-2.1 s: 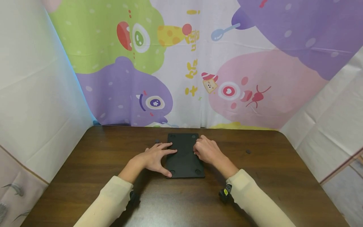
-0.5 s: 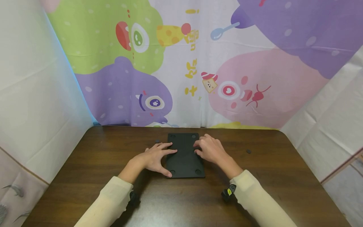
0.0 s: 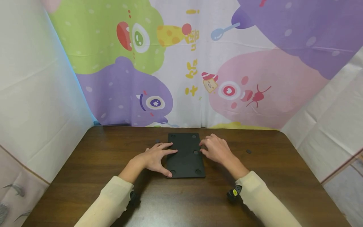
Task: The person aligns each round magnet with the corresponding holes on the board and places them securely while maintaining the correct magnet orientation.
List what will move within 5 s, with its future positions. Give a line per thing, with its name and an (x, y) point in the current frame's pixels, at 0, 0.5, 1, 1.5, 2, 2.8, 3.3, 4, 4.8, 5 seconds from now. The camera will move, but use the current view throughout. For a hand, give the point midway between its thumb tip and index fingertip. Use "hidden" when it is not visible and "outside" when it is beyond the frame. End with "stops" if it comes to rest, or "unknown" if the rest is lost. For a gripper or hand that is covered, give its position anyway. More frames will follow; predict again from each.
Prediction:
right hand: (197, 147) (202, 146) (208, 146) (212, 145) (218, 144) (226, 144) (229, 144) (234, 141) (238, 145) (238, 146)

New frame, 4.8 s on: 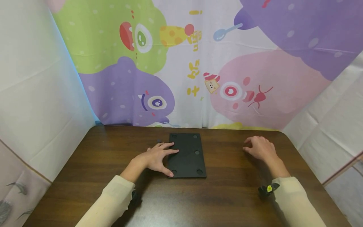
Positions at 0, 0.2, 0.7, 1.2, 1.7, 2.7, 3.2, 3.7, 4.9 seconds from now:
small round dark magnet: hidden hidden hidden (249, 151) (249, 151) (249, 151) (248, 150) (246, 150) (238, 153)
right hand: (239, 145) (239, 146) (241, 149) (243, 150) (244, 151) (243, 150) (243, 149) (241, 150) (233, 151)

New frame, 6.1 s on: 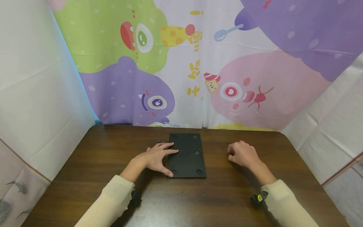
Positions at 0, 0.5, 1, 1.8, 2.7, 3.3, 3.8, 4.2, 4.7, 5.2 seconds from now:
small round dark magnet: (230, 154) (226, 156) (223, 157) (217, 159) (210, 161) (206, 163) (203, 164) (199, 168) (198, 170) (199, 171)
right hand: (225, 154) (223, 155) (219, 156) (213, 157) (207, 160) (204, 161) (200, 162) (197, 166) (196, 168) (196, 169)

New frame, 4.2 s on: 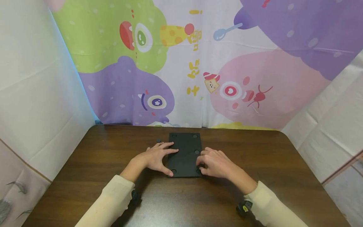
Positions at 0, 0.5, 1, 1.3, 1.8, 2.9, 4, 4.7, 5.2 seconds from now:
right hand: (197, 165) (196, 167) (196, 169) (197, 170) (197, 170) (197, 170) (197, 163) (196, 157) (196, 153)

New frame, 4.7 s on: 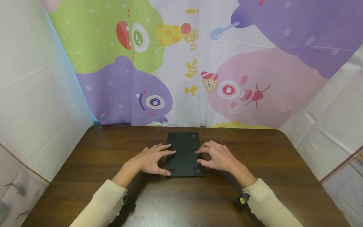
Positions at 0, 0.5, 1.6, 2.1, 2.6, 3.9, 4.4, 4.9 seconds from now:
left hand: (172, 159) (171, 160) (161, 160) (156, 157) (152, 156) (146, 155) stops
right hand: (195, 156) (195, 153) (191, 151) stops

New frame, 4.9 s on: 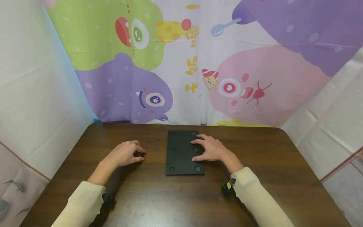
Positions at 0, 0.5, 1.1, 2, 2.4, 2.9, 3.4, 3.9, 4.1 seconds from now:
small round dark magnet: (143, 154) (143, 154) (143, 154) (144, 154) (145, 154) (150, 155) (155, 157) (160, 158) (163, 159)
left hand: (145, 154) (144, 155) (144, 154) (144, 154) (145, 154) (150, 155) (155, 157) (160, 158) (163, 159)

